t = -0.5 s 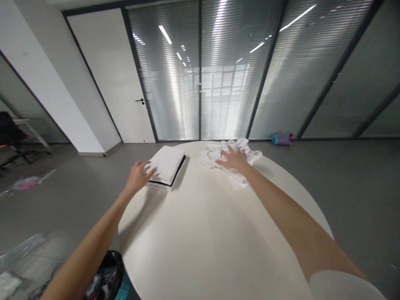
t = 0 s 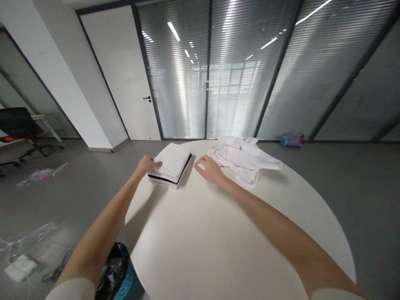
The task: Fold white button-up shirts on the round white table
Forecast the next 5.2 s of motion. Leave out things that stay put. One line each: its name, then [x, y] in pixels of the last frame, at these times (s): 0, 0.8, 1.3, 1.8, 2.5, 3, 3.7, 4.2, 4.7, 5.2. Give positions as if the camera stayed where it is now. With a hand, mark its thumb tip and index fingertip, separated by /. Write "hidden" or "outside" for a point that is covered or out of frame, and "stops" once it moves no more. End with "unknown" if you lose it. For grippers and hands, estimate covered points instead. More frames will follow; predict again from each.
white button-up shirt: [187, 173] [218, 196] [231, 225] [249, 233] [246, 230] [234, 237] [223, 241] [216, 240] [242, 242] [256, 248]
right hand: [195, 166]/[195, 165] [228, 186]/[225, 177] [245, 208]/[241, 201] [290, 215]/[288, 213] [344, 206]/[340, 209] [262, 213]/[250, 212] [235, 172]/[232, 166] [225, 206]/[215, 200] [359, 196]/[365, 196] outside/[396, 240]

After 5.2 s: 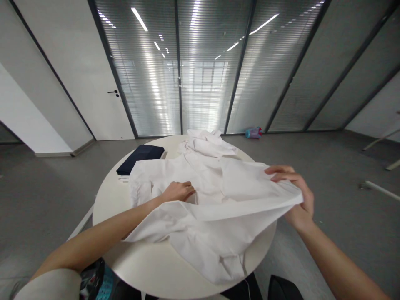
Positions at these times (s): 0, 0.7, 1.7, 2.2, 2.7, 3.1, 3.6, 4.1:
white button-up shirt: [209, 212] [198, 205] [279, 207] [234, 164] [210, 142] [208, 139] stops
navy shirt: [140, 156] [140, 156] [140, 156] [140, 156] [140, 156] [142, 160] [141, 153] [213, 187]
left hand: [191, 189]/[190, 191] [205, 193]/[202, 165] [250, 192]/[262, 185] [194, 184]/[203, 182] [155, 174]/[159, 172] [129, 168]/[122, 169] [130, 149]/[128, 143] [184, 181]/[182, 162]
right hand: [284, 190]/[277, 183] [205, 164]/[208, 156] unknown

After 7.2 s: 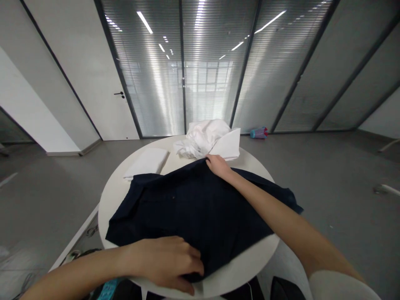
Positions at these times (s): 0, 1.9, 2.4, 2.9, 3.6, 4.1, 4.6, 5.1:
navy shirt: [197, 212] [261, 147] [221, 143] [202, 141] [202, 139] [192, 138] [184, 137] [184, 136]
white button-up shirt: [147, 163] [147, 163] [147, 163] [148, 161] [166, 190] [180, 193] stops
left hand: [196, 290]/[201, 280] [190, 169]/[191, 167] [185, 180]/[186, 179] [154, 161]/[152, 160] [154, 197]/[152, 182] [169, 200]/[169, 183] [168, 199]/[168, 184] [168, 198]/[169, 188]
right hand: [208, 161]/[206, 160] [255, 130]/[269, 114] unknown

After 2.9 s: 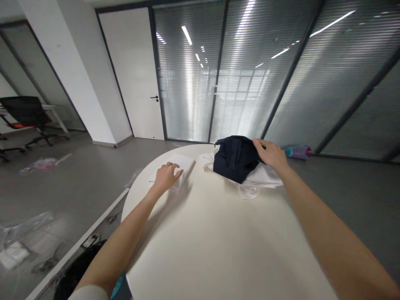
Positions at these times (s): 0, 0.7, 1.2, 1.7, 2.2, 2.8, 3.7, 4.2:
navy shirt: [236, 157] [243, 158] [226, 153] [216, 149] stops
white button-up shirt: [176, 171] [191, 209] [208, 219] [207, 219] [208, 221] [207, 219] [240, 232] [233, 242]
left hand: [181, 171]/[178, 168] [176, 213]/[176, 195] [193, 221]/[194, 200] [192, 220]/[193, 201] [193, 219]/[194, 207] [190, 219]/[192, 207] [218, 217]/[216, 218] [211, 235]/[204, 224]
right hand: [252, 141]/[254, 142] [244, 188]/[244, 192] unknown

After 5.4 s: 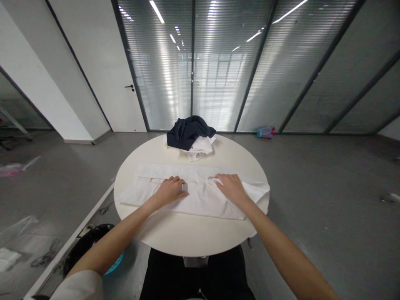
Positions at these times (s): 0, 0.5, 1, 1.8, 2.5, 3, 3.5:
white button-up shirt: [195, 191] [193, 199] [196, 202] [196, 194] [198, 199] [216, 178] [194, 190]
left hand: [188, 193]/[185, 186] [169, 237]/[175, 233] [173, 178]/[174, 173] [176, 180]/[178, 182] [181, 192]/[184, 187] [122, 142]/[120, 147] [123, 160]/[124, 161]
right hand: [216, 182]/[213, 179] [276, 185]/[272, 179] [217, 180]/[217, 183] [197, 169]/[184, 164] [221, 231]/[223, 227] unknown

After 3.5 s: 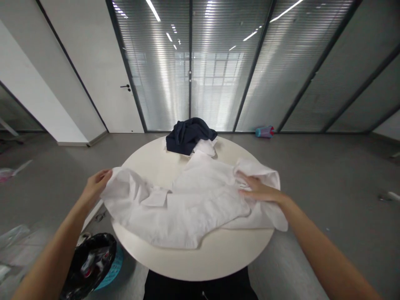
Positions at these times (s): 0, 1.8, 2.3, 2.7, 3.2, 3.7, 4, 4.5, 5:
white button-up shirt: [197, 200] hidden hidden [195, 132] [192, 134] [195, 134] stops
left hand: [118, 169]/[119, 169] [192, 181]/[195, 169] [181, 182]/[186, 181] [183, 185]/[187, 185] [184, 186]/[186, 187] [184, 187]/[187, 187] [183, 186]/[186, 187] [188, 192]/[191, 177] [191, 210]/[195, 189]

